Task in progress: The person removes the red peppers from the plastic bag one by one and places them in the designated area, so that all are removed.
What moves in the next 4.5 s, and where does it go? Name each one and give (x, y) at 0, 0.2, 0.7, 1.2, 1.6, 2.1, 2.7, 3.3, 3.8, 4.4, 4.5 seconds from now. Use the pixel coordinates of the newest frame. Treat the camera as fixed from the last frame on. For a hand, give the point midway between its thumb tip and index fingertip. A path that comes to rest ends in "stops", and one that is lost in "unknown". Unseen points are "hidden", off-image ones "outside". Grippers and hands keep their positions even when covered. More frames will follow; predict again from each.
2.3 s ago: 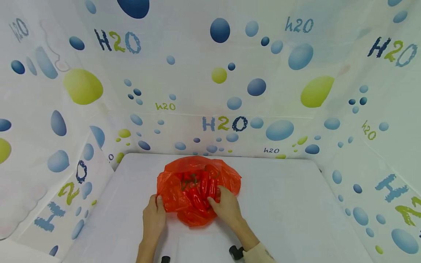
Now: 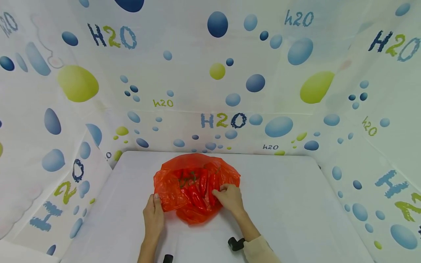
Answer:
red pepper: (213, 186) (214, 185) (219, 185) (226, 184) (233, 184) (238, 183) (246, 182) (249, 180) stops
right hand: (211, 192) (212, 191) (216, 190) (223, 188) (230, 186) (235, 185) (243, 184) (246, 183) stops

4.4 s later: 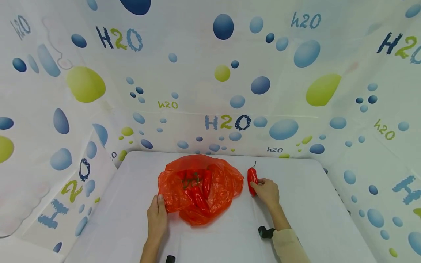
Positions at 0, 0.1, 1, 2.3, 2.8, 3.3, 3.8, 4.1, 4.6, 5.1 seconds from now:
right hand: (250, 183) (250, 183) (247, 176) (219, 185) (207, 193) (201, 198) (199, 201) (198, 203) stops

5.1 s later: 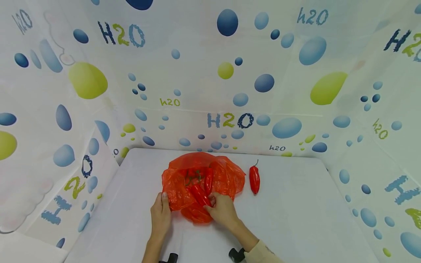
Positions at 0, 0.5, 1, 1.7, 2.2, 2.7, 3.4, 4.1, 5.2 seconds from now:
red pepper: (200, 195) (201, 194) (205, 191) (209, 189) (211, 186) (215, 183) (228, 177) (238, 175) (247, 178)
right hand: (201, 203) (201, 202) (205, 199) (208, 196) (210, 194) (214, 191) (226, 184) (236, 181) (245, 184)

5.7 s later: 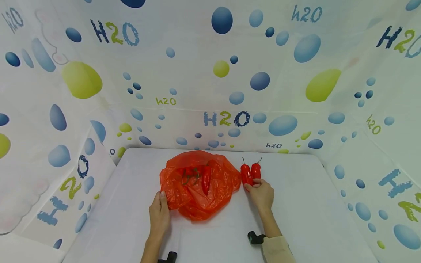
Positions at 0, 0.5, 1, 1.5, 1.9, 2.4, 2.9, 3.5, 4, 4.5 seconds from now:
red pepper: (256, 174) (260, 174) (264, 175) stops
red pepper: (247, 176) (249, 177) (254, 176) stops
right hand: (245, 182) (247, 185) (251, 186) (255, 186) (255, 185) (251, 180) (242, 175) (227, 176) (215, 179) (208, 184)

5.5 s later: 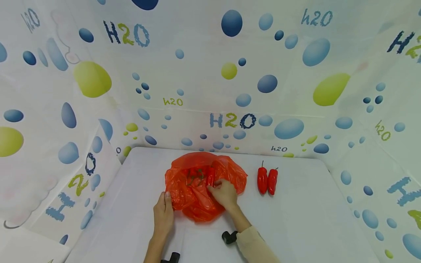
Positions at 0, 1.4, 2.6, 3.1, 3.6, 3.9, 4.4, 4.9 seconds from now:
red pepper: (210, 180) (212, 179) (219, 175) (226, 173) (236, 173) (244, 174) (251, 178) (254, 180)
right hand: (207, 186) (207, 188) (214, 184) (222, 182) (231, 183) (238, 183) (245, 185) (249, 187)

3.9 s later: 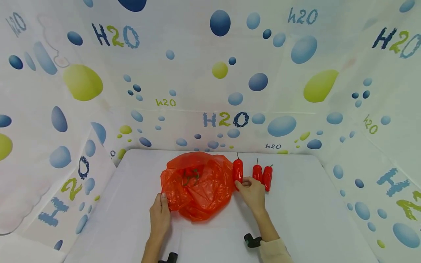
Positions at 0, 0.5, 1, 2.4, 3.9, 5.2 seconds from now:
red pepper: (238, 172) (245, 175) (248, 178) stops
right hand: (233, 181) (240, 183) (244, 185) (246, 190) (212, 176) (192, 171)

